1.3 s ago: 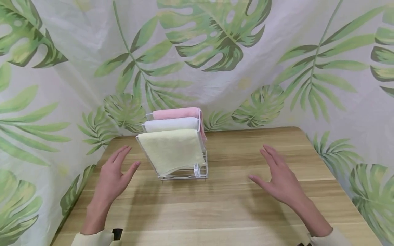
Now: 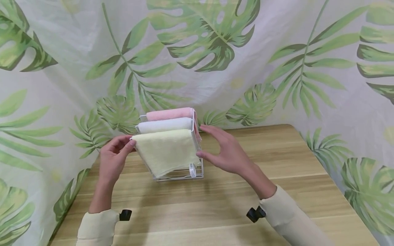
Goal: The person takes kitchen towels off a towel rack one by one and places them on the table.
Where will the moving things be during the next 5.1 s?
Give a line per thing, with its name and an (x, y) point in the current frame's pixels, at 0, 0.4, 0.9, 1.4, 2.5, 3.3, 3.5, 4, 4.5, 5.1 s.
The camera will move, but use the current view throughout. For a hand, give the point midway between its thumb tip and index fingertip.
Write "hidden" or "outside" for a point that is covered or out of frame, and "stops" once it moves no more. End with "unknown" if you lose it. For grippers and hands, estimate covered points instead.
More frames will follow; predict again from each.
yellow towel: (167, 151) (167, 151) (167, 151) (167, 151) (169, 150) (165, 137) (162, 133) (162, 122) (174, 112) (190, 107)
right hand: (191, 140) (179, 136) (165, 134) (157, 134) (156, 134) (150, 114) (148, 109) (152, 97) (167, 86) (188, 83)

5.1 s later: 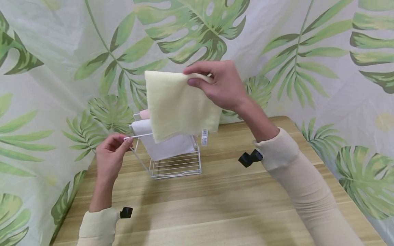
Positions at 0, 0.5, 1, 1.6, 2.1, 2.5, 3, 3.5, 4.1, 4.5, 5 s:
yellow towel: (182, 105) (194, 103) (212, 106) (234, 114) (231, 130) (226, 135) (225, 137) (223, 141) (221, 162) (222, 176) (222, 175)
right hand: (179, 80) (190, 75) (209, 79) (227, 88) (221, 110) (217, 118) (216, 120) (214, 125) (211, 146) (212, 158) (212, 158)

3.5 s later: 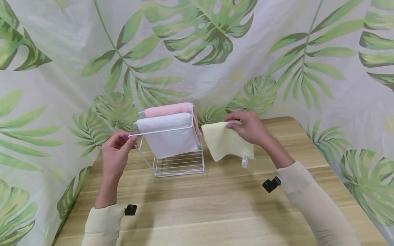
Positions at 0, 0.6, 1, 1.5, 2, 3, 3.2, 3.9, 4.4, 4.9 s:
yellow towel: (228, 140) (225, 162) (226, 176) (226, 174) (227, 169) (227, 162) stops
right hand: (218, 125) (215, 145) (216, 158) (216, 157) (218, 148) (216, 141) (215, 142) (213, 135) (195, 115) (180, 112)

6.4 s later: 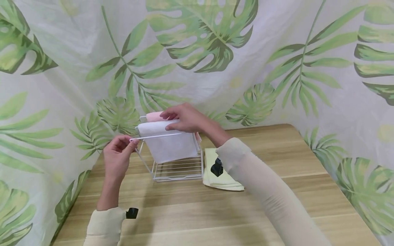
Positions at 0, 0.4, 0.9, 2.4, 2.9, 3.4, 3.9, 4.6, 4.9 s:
white towel: (169, 140) (170, 140) (170, 139) (163, 121) (160, 112) (164, 100) (193, 96) (220, 99) (229, 102)
right hand: (158, 123) (159, 126) (158, 123) (153, 101) (153, 90) (160, 75) (187, 70) (217, 73) (225, 75)

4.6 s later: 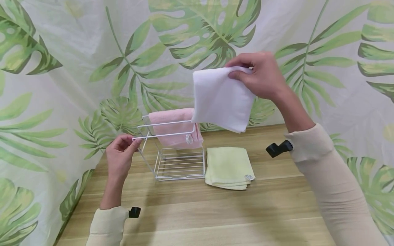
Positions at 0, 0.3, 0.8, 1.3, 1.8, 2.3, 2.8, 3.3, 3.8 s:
white towel: (223, 98) (231, 101) (242, 115) (258, 134) (270, 150) (278, 168) (282, 181) (273, 176) (268, 168)
right hand: (219, 73) (228, 75) (240, 91) (253, 112) (263, 130) (272, 148) (274, 159) (265, 157) (262, 147)

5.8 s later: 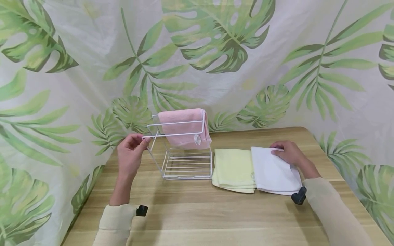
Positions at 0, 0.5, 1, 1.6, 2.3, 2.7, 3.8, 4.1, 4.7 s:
white towel: (276, 170) (275, 178) stops
pink towel: (185, 128) (185, 128) (185, 128) (185, 128) (185, 128) (185, 128) (185, 126) (184, 123) (179, 116)
right hand: (262, 149) (251, 136) (230, 123) (206, 110) (188, 107) (186, 107) (179, 110) (178, 109) (174, 99)

